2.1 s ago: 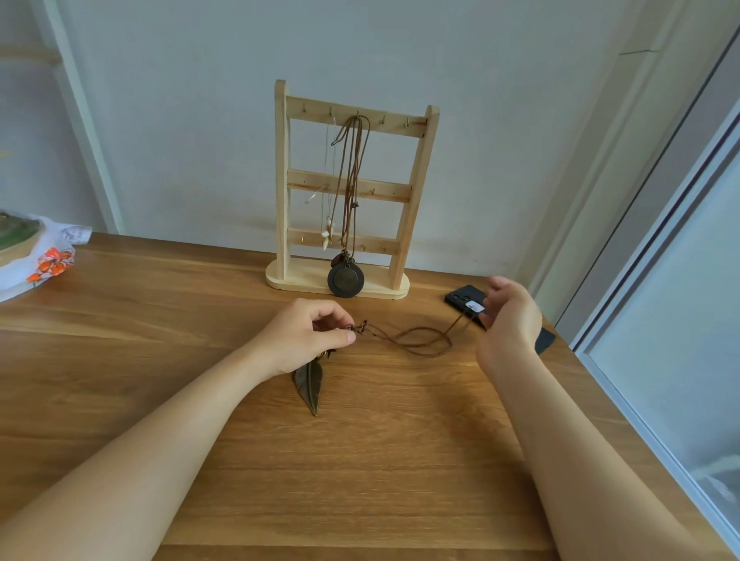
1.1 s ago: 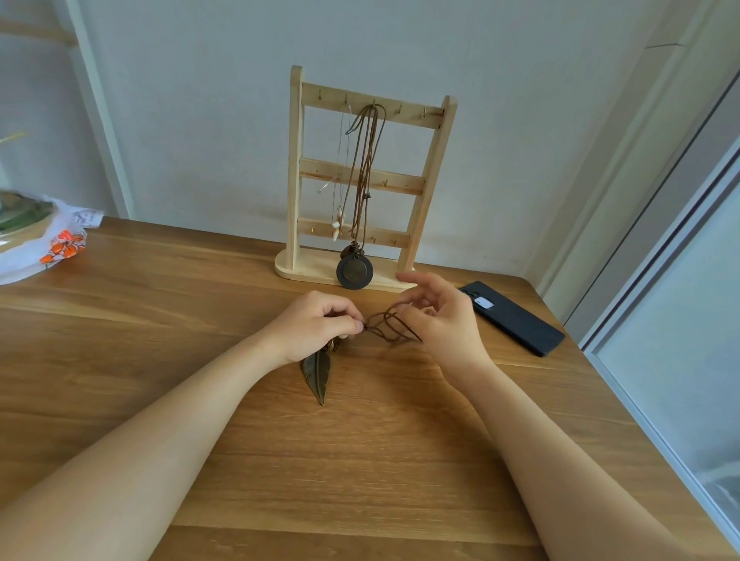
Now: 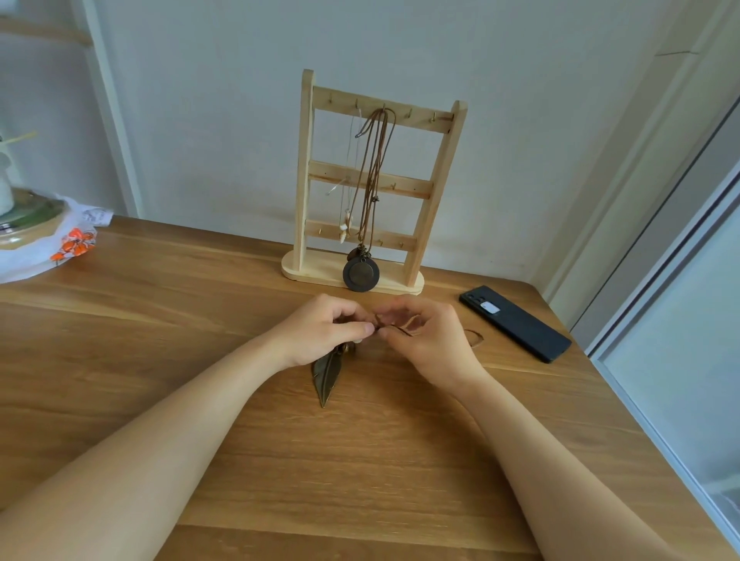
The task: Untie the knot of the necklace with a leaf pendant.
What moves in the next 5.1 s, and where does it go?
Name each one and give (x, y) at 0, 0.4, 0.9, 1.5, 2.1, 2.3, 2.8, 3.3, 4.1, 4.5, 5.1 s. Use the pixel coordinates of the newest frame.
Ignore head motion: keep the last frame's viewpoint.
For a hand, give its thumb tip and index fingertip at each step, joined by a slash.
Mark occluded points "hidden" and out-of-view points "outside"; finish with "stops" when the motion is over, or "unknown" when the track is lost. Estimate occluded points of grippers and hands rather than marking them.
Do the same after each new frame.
brown cord necklace with leaf pendant: (338, 353) (344, 346) (344, 348) (341, 348) (341, 348) (340, 348) (341, 347) (332, 343) (364, 308) (352, 318) (337, 285)
left hand: (373, 325)/(377, 335) (364, 319)/(365, 338) (365, 323)/(363, 343) (364, 322)/(367, 341) (362, 323)/(364, 342) (365, 326)/(361, 345) (366, 318)/(363, 339) (362, 311)/(348, 333) (338, 298)/(326, 320) (354, 290)/(342, 318) (336, 243)/(343, 262)
right hand: (381, 331)/(373, 311) (401, 315)/(393, 296) (394, 319)/(385, 303) (384, 327)/(380, 326) (385, 330)/(380, 327) (384, 325)/(382, 326) (380, 351)/(381, 354) (389, 348)/(398, 355) (486, 306)/(490, 294) (417, 306)/(411, 295) (426, 278)/(415, 276)

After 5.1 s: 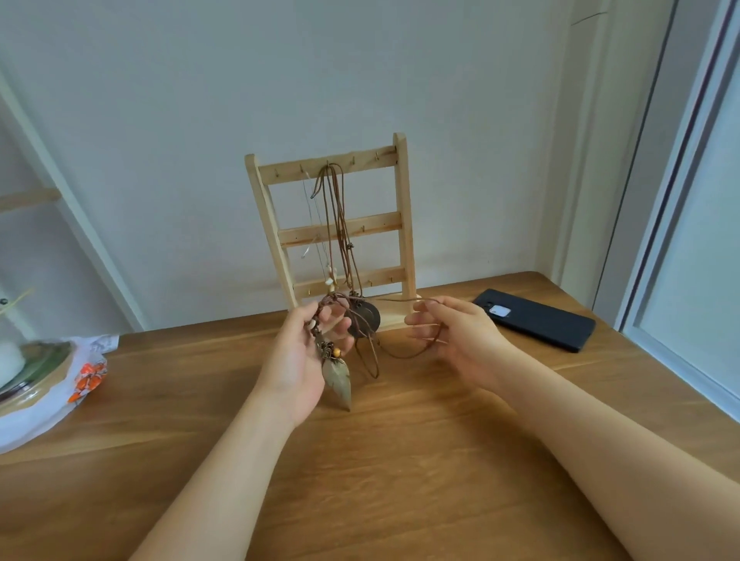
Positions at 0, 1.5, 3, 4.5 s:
brown cord necklace with leaf pendant: (336, 344) (330, 363) (328, 331) (386, 390)
left hand: (323, 304)/(333, 322) (315, 316)/(330, 325) (287, 325)/(302, 337) (361, 328)/(376, 319)
right hand: (423, 308)/(413, 308) (435, 304)/(439, 316) (449, 294)/(452, 304) (404, 317)/(402, 350)

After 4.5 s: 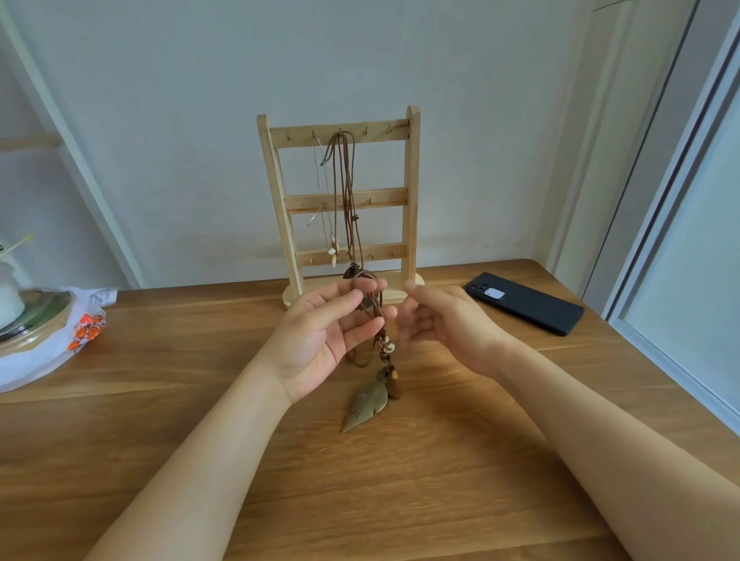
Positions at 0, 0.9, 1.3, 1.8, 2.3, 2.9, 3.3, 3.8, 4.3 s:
brown cord necklace with leaf pendant: (383, 353) (412, 314) (400, 316) (390, 325) (388, 324) (397, 308) (391, 328) (391, 326) (384, 333)
left hand: (363, 293)/(377, 286) (275, 307)/(261, 294) (293, 292)/(290, 285) (377, 336)/(380, 334) (372, 323)/(377, 322) (256, 289)/(253, 292) (276, 290)/(270, 286) (381, 321)/(386, 320) (377, 329)/(375, 312)
right hand: (403, 287)/(399, 319) (427, 308)/(424, 314) (420, 304)/(416, 313) (393, 318)/(391, 320) (391, 321)/(388, 322) (421, 310)/(416, 312) (416, 309)/(410, 310) (393, 328)/(388, 317) (390, 332)/(386, 321)

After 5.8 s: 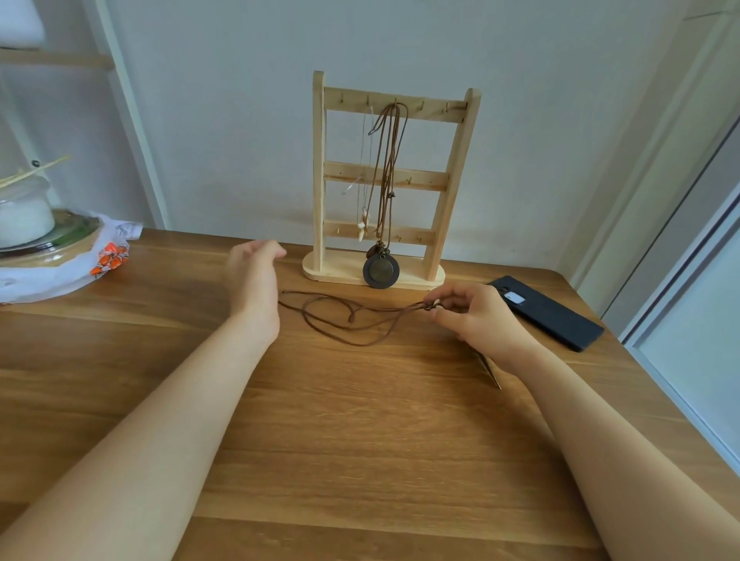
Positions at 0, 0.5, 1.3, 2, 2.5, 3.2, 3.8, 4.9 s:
brown cord necklace with leaf pendant: (395, 313) (407, 314) (397, 315) (408, 302) (402, 315) (396, 314) (404, 309) (407, 317)
left hand: (280, 250)/(276, 247) (399, 303)/(403, 302) (382, 299)/(382, 295) (272, 252)/(263, 250) (293, 260)/(293, 255) (380, 297)/(378, 295) (354, 281)/(370, 268) (291, 259)/(291, 244)
right hand: (430, 312)/(424, 302) (411, 317)/(408, 305) (412, 321)/(410, 305) (444, 309)/(442, 302) (432, 313)/(431, 300) (415, 322)/(413, 308) (419, 315)/(419, 307) (440, 312)/(433, 303)

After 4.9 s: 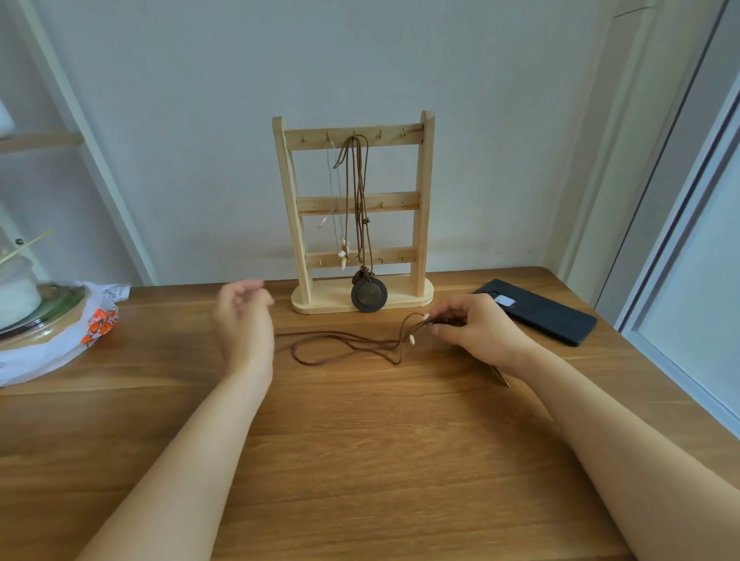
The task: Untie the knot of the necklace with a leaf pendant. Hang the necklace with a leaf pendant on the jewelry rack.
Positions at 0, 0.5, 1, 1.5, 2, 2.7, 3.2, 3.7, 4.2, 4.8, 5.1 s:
brown cord necklace with leaf pendant: (399, 338) (394, 337) (386, 333) (396, 339) (406, 343) (411, 341) (407, 301) (391, 167) (430, 181) (429, 180) (422, 203)
left hand: (275, 299)/(273, 285) (385, 329)/(396, 331) (367, 311)/(372, 319) (352, 293)/(361, 311) (367, 339)/(361, 314) (342, 325)/(355, 324) (367, 286)/(366, 267) (310, 124)/(313, 136) outside (350, 85)/(358, 90) (355, 117)/(365, 127)
right hand: (430, 328)/(422, 321) (406, 331)/(399, 324) (410, 318)/(406, 321) (432, 278)/(424, 313) (458, 288)/(443, 303) (463, 320)/(445, 319) (424, 257)/(417, 254) (454, 203)/(445, 198) (405, 65)/(411, 67) (408, 83)/(404, 82) (416, 101)/(408, 97)

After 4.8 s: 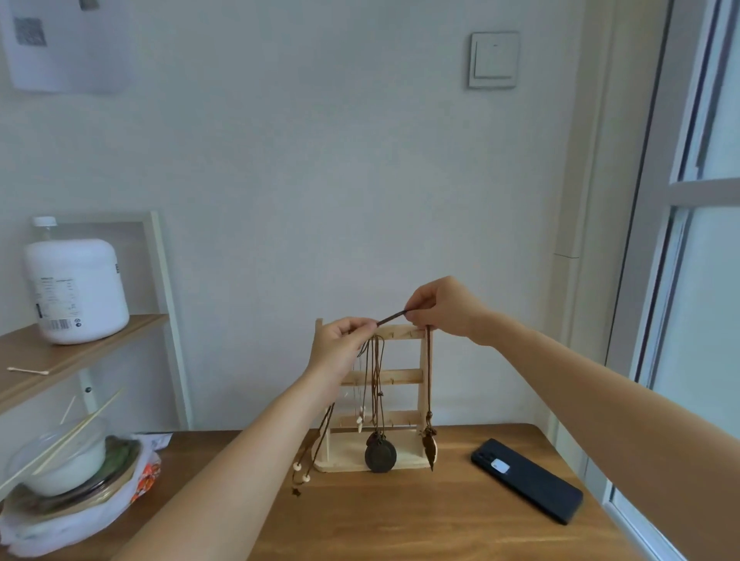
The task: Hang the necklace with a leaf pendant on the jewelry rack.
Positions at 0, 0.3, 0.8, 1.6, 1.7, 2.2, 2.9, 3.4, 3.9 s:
brown cord necklace with leaf pendant: (429, 387) (424, 396) (401, 421) (413, 415) (411, 413) (411, 409) (414, 407) (412, 400) (408, 379)
left hand: (374, 322)/(379, 322) (376, 331)/(383, 340) (381, 375)/(385, 374) (399, 434)/(405, 436) (396, 437)/(403, 440) (394, 424)/(407, 410) (400, 425)/(412, 411) (398, 426)/(409, 433) (396, 427)/(410, 412)
right hand: (413, 316)/(410, 317) (418, 317)/(412, 315) (421, 332)/(417, 330) (417, 409)/(411, 414) (415, 420)/(409, 424) (405, 429)/(400, 439) (415, 428)/(408, 430) (431, 375)/(420, 376) (418, 312)/(413, 322)

